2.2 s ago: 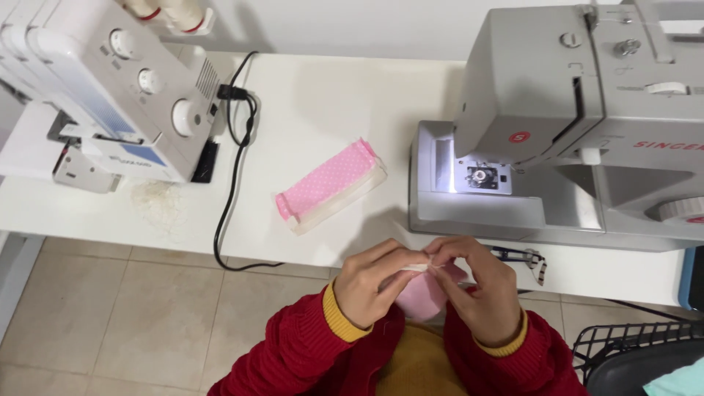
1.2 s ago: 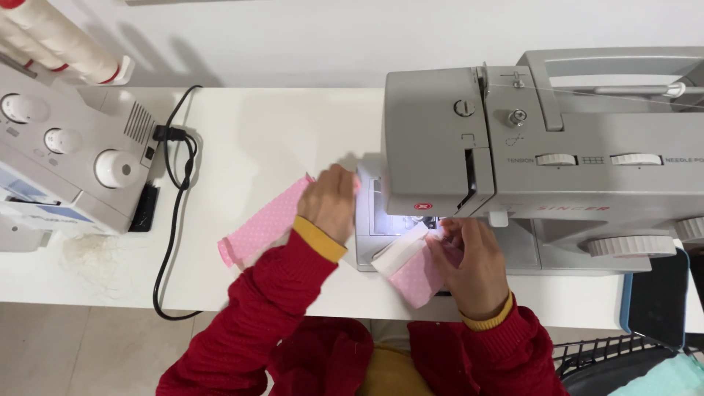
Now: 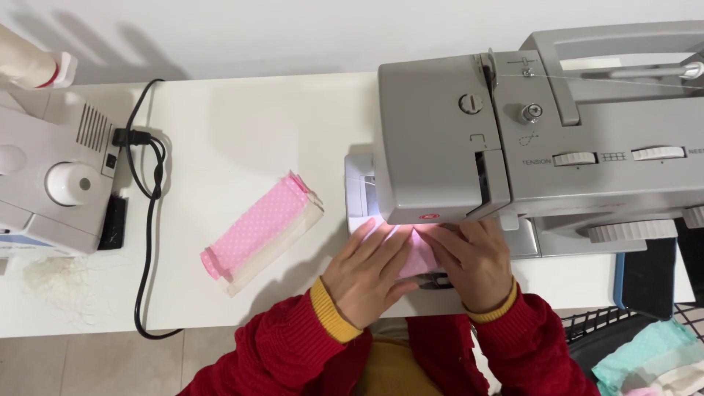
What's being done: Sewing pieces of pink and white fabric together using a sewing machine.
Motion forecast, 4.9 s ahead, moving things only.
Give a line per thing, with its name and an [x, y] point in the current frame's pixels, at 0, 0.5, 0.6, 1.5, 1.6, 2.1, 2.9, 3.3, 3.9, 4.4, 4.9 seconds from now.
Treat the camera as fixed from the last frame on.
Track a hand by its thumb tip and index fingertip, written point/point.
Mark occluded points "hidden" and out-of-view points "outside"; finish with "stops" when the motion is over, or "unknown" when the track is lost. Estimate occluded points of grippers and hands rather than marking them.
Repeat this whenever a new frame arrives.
small pink and white fabric piece: [411, 251] [412, 231] [413, 231] [413, 225] [412, 224] [407, 219] [402, 222] [401, 224] [395, 220] stops
left hand: [410, 285]/[408, 233] [411, 255]/[414, 224] [412, 252]/[412, 219] [414, 244]/[396, 231] [414, 243]/[398, 228] [413, 243]/[413, 213] [412, 261]/[425, 225] [406, 264]/[412, 225] [410, 270]/[418, 228] stops
right hand: [434, 239]/[428, 223] [442, 224]/[432, 217] [441, 225]/[430, 213] [445, 224]/[441, 218] [449, 224]/[447, 219] [456, 204]/[455, 196] [454, 229]/[435, 213] [446, 240]/[424, 227] [482, 248]/[456, 237] [526, 240]/[496, 223] [511, 223]/[490, 222]

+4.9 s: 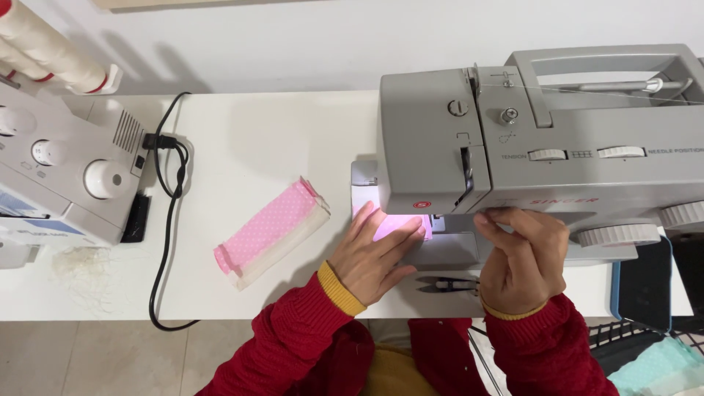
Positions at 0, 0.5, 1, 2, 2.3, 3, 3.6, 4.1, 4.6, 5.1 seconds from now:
small pink and white fabric piece: [394, 222] [394, 222] [397, 218] [394, 221] [382, 217] [365, 187] [360, 179] stops
left hand: [410, 272]/[417, 230] [411, 277]/[420, 234] [409, 276]/[414, 237] [406, 262]/[407, 221] [404, 263]/[409, 220] [400, 250]/[403, 219] [398, 242]/[390, 225] [403, 240]/[392, 221] [399, 246]/[400, 218] [398, 246]/[393, 211]
right hand: [504, 222]/[483, 220] [510, 228]/[483, 217] [438, 243]/[427, 226] [440, 237]/[426, 222] [440, 237]/[426, 220] [445, 237]/[428, 217] [507, 253]/[479, 229] [506, 236]/[480, 221] [510, 238]/[482, 222] [510, 247]/[484, 229]

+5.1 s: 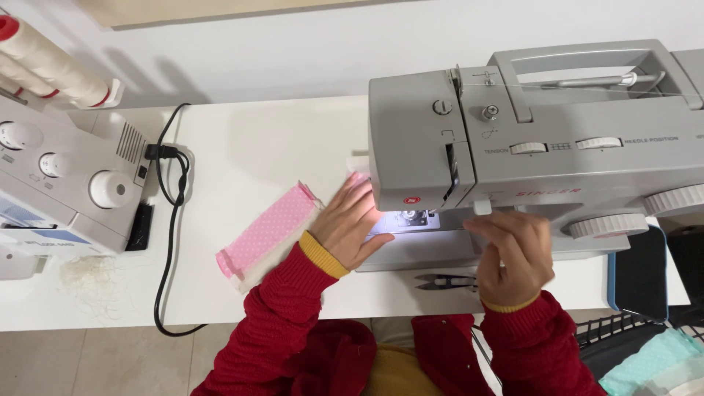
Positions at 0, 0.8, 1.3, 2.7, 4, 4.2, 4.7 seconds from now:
small pink and white fabric piece: [359, 172] [391, 224] [395, 225] [369, 253] [324, 280] [322, 281] [320, 297]
black thread snips: [449, 283] [449, 283] [449, 283] [377, 238] [287, 309] [289, 308] [321, 302]
left hand: [394, 239]/[388, 205] [418, 299]/[403, 242] [373, 201]/[364, 181] [346, 240]/[329, 235] [276, 310]/[279, 307] [277, 319]/[281, 317] [160, 286]/[163, 280]
right hand: [501, 235]/[475, 219] [478, 167]/[463, 153] [470, 246]/[474, 224] [379, 237]/[395, 238] [296, 318]/[302, 296] [297, 312]/[309, 300] [324, 305]/[333, 288]

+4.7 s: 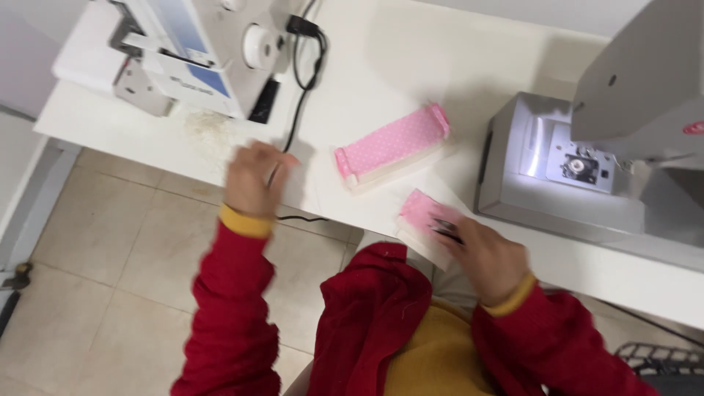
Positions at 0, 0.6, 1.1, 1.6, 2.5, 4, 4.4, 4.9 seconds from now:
small pink and white fabric piece: [426, 225] [426, 225] [447, 233] [561, 216] [567, 194] [565, 192] [570, 189] [565, 189]
black thread snips: [449, 231] [539, 266] [568, 265] [655, 240] stops
left hand: [284, 165]/[288, 160] [334, 188]/[333, 178] [435, 208]/[426, 203] [560, 161]/[561, 159] [451, 89]/[454, 90] [559, 190]/[573, 146] [561, 186]/[574, 144] [563, 185]/[557, 147]
right hand: [440, 237]/[458, 222] [528, 271]/[539, 244] [546, 272]/[568, 250] [580, 227]/[595, 205] [571, 204]/[598, 169] [679, 306]/[684, 289] outside outside

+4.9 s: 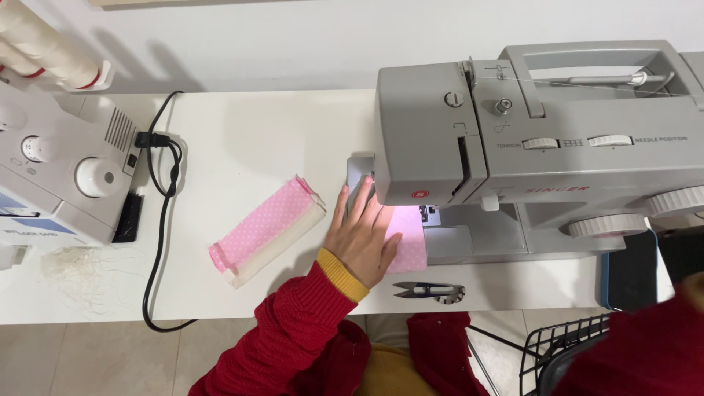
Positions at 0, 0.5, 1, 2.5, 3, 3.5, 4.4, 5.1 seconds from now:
small pink and white fabric piece: [404, 236] [400, 234] [404, 235] [392, 222] [393, 224] [395, 222] [397, 224] [393, 221]
left hand: [396, 237]/[383, 205] [402, 235]/[379, 202] [394, 240]/[394, 223] [400, 241]/[409, 224] [400, 254]/[416, 234] [396, 266]/[411, 249] [394, 272]/[407, 248] [402, 288]/[399, 241]
right hand: [582, 305]/[569, 290] [433, 243]/[415, 219] [427, 236]/[417, 219] [533, 255]/[515, 229] [516, 238]/[492, 208] [499, 217]/[483, 216] [435, 251]/[422, 235] [435, 254]/[419, 236]

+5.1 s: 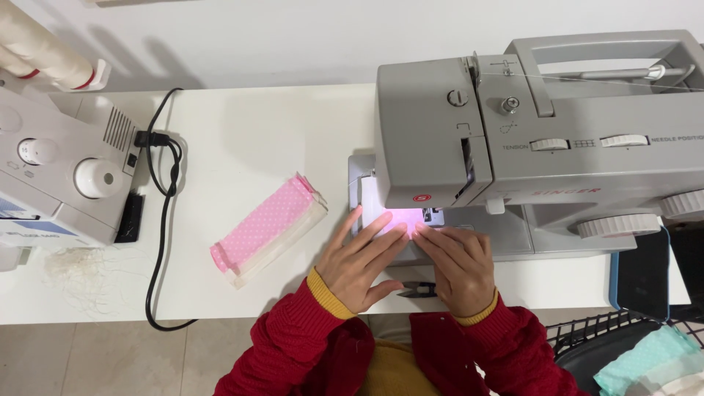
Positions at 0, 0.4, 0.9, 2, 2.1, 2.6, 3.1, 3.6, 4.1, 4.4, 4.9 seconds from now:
small pink and white fabric piece: [394, 217] [393, 215] [390, 212] [365, 176] [365, 173] [363, 174] [365, 174] [366, 168] [361, 174] [385, 233] [376, 235]
left hand: [404, 285]/[401, 238] [402, 276]/[400, 224] [401, 268]/[403, 217] [399, 239]/[387, 211] [398, 234]/[381, 213] [398, 240]/[385, 211] [399, 246]/[396, 209] [401, 235]/[380, 191] [404, 250]/[381, 212] [361, 224]/[357, 212] [343, 211]/[331, 226]
right hand: [437, 250]/[421, 232] [440, 249]/[421, 227] [440, 249]/[422, 227] [508, 233]/[490, 210] [507, 235]/[485, 212] [507, 231]/[482, 214] [511, 238]/[485, 214] [492, 222]/[479, 216] [504, 165]/[478, 137] [487, 183]/[483, 157] [425, 312]/[422, 291]

